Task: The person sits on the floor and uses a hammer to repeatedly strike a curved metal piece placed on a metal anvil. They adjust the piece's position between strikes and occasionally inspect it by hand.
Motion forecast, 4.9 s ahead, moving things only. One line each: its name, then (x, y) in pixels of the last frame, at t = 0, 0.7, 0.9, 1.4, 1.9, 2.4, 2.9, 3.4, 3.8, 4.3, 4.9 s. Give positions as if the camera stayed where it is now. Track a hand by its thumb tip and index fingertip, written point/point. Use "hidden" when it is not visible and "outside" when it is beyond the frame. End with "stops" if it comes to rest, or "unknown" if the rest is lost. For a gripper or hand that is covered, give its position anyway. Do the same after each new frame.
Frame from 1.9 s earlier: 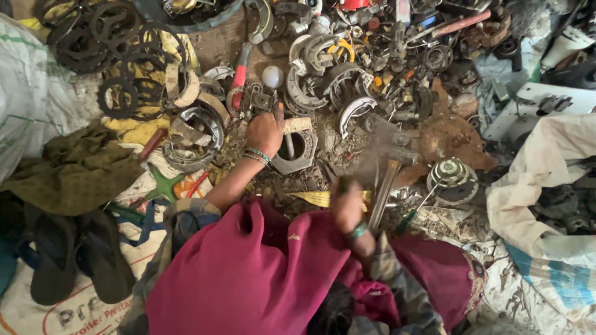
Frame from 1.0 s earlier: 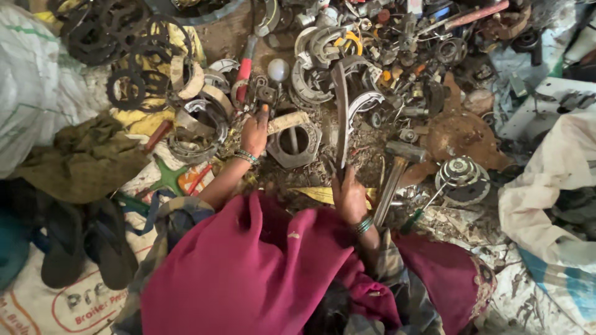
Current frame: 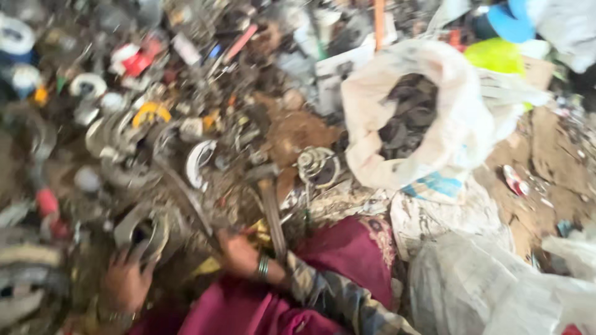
long curved metal blade: (189, 203) (159, 235) (145, 244) (173, 233) (161, 271) (163, 256) (169, 270) (172, 256) (180, 234) (226, 218) (200, 232)
brake shoe with tan lining: (156, 237) (140, 256) (137, 257) (151, 261) (154, 267) (148, 269) (156, 272) (157, 272) (147, 273) (127, 275) outside
left hand: (158, 258)/(147, 239) (146, 266)/(126, 258) (138, 275)/(123, 260) (144, 292)/(135, 296) (141, 296)/(137, 281) (147, 301)/(134, 284) (148, 304)/(137, 285) (151, 305)/(141, 289) (154, 299)/(137, 293) (134, 291)/(124, 292) outside
right hand: (214, 252)/(220, 236) (211, 261)/(213, 244) (209, 265)/(209, 243) (214, 260)/(219, 248) (212, 280)/(217, 265) (216, 272)/(222, 261) (214, 278)/(219, 266) (215, 275)/(221, 261) (224, 259)/(232, 249) (237, 227)/(242, 223) (228, 235)/(239, 227)

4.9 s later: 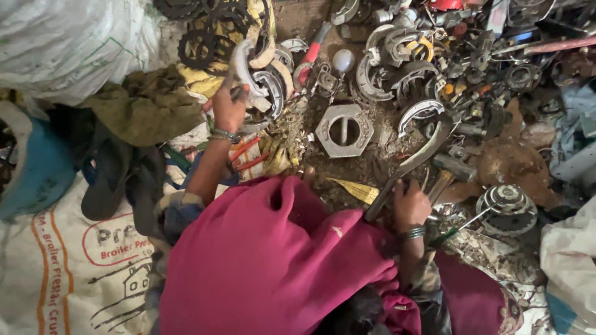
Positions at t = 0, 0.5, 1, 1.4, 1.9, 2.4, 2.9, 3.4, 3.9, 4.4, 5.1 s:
long curved metal blade: (415, 161) (421, 171) (422, 175) (424, 180) (431, 180) (456, 161) stops
silver brake shoe with dark lining: (416, 110) (416, 110) (416, 110) (416, 110) (416, 110) (416, 110) (416, 110) (446, 116) (411, 154) (390, 160) (404, 163)
left hand: (248, 87)/(231, 67) (251, 100)/(238, 78) (253, 99)/(249, 86) (309, 152)/(335, 102) (361, 177)/(360, 164) (316, 204)/(324, 190) (312, 202)/(324, 185) (328, 204)/(347, 178) (413, 168)/(426, 124) (400, 173)/(396, 153) (406, 177)/(393, 151)
right hand: (398, 181)/(409, 185) (395, 187)/(402, 183) (390, 189)/(397, 185) (387, 193)/(394, 188) (390, 195)/(397, 189) (400, 155)/(414, 135) (381, 142)/(397, 126) (453, 125)/(456, 117) (470, 168)/(457, 152) (442, 183)/(432, 161) (448, 191)/(441, 165)

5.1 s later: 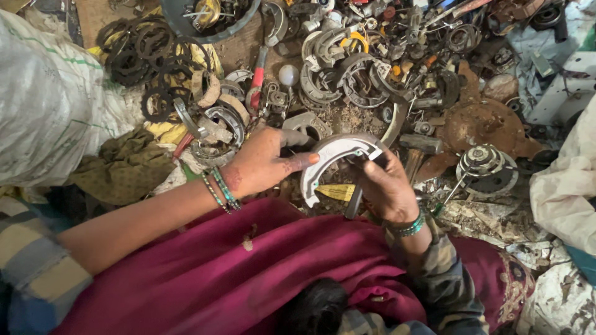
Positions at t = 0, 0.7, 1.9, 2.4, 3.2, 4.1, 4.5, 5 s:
silver brake shoe with dark lining: (333, 152) (342, 162) (336, 153) (334, 155) (330, 158) (321, 169) (310, 183) (311, 176)
left hand: (317, 162)/(308, 143) (328, 183)/(323, 165) (317, 164)/(322, 130) (309, 159)/(306, 138) (296, 154)/(287, 152) (314, 160)/(302, 153) (315, 158)/(311, 154) (312, 163)/(306, 150)
right hand: (366, 164)/(357, 143) (339, 172)/(341, 163) (344, 162)/(338, 153) (348, 161)/(347, 146) (343, 159)/(341, 144) (334, 166)/(329, 149) (327, 176)/(320, 160) (323, 180)/(324, 161)

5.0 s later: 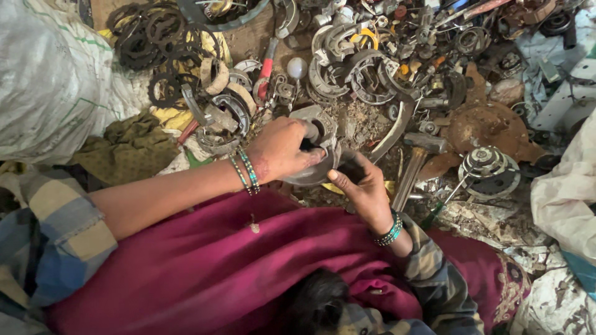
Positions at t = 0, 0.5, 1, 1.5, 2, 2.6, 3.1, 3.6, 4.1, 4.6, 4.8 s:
silver brake shoe with dark lining: (317, 171) (329, 151) (322, 151) (341, 167) (339, 169) (314, 141) (315, 143) (313, 143) (314, 141) stops
wooden-handled sledge hammer: (415, 163) (415, 163) (415, 163) (415, 163) (415, 163) (415, 163) (415, 159) (413, 154) (412, 153) (372, 141) (348, 142)
left hand: (320, 157)/(315, 144) (331, 172)/(329, 146) (327, 162)/(323, 145) (329, 169)/(323, 155) (325, 188)/(327, 170) (321, 166)/(319, 147) (318, 165)/(319, 149) (317, 165)/(318, 151) (319, 166)/(318, 156) (318, 165)/(324, 153) (322, 162)/(323, 157)
right hand: (330, 175)/(331, 156) (338, 171)/(352, 146) (328, 173)/(341, 148) (346, 176)/(353, 166) (350, 175)/(350, 171) (418, 187)/(436, 185) (405, 181)/(429, 181) (410, 173)/(409, 177) (399, 179)/(407, 174) (371, 175)/(388, 169) (353, 181)/(373, 167)

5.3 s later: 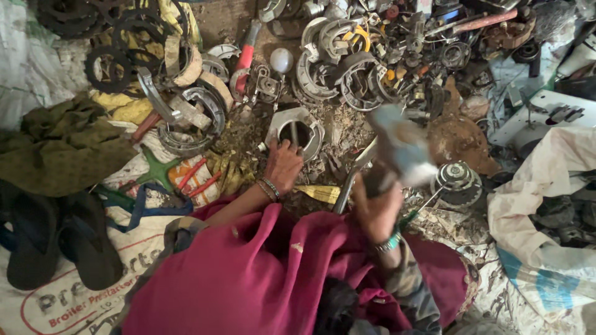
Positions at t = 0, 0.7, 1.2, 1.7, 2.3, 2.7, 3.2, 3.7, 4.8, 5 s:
wooden-handled sledge hammer: (391, 165) (400, 157) (438, 158) (374, 158) (354, 157) (461, 186) (447, 157) (370, 143) (503, 188) (345, 170)
right hand: (356, 179)/(375, 169) (362, 167)/(374, 168) (389, 183)/(425, 168) (356, 187)/(375, 177) (345, 188)/(364, 174) (400, 183)/(416, 178) (397, 176)/(415, 172) (350, 170)/(369, 160) (418, 173)/(439, 165) (350, 183)/(361, 172)

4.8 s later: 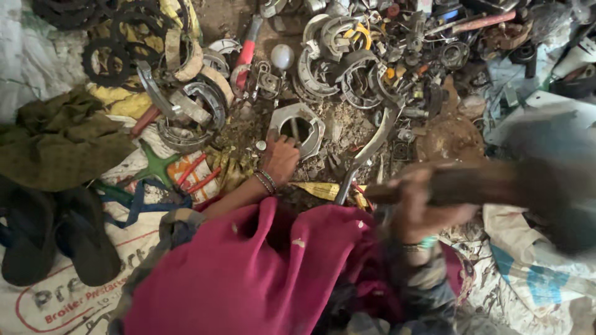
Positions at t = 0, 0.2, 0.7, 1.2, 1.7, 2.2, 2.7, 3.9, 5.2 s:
silver brake shoe with dark lining: (295, 131) (294, 130) (297, 131) (294, 133) (295, 130) (295, 130) (294, 127) (294, 131) (322, 120)
wooden-handled sledge hammer: (498, 184) (342, 167) (458, 196) (483, 185) (366, 162) (374, 173) (501, 210) (369, 171) (339, 179)
left hand: (294, 155)/(294, 156) (293, 152)/(293, 151) (298, 159)/(296, 158) (304, 155)/(304, 142) (294, 166)/(295, 163) (298, 156)/(301, 151) (300, 151)/(301, 147) stops
right hand: (415, 170)/(436, 162) (347, 181)/(357, 169) (392, 188)/(405, 182) (423, 199)/(422, 183) (352, 194)/(371, 182) (350, 189)/(365, 177) (424, 202)/(437, 198) (352, 200)/(371, 189) (330, 203)/(350, 181)

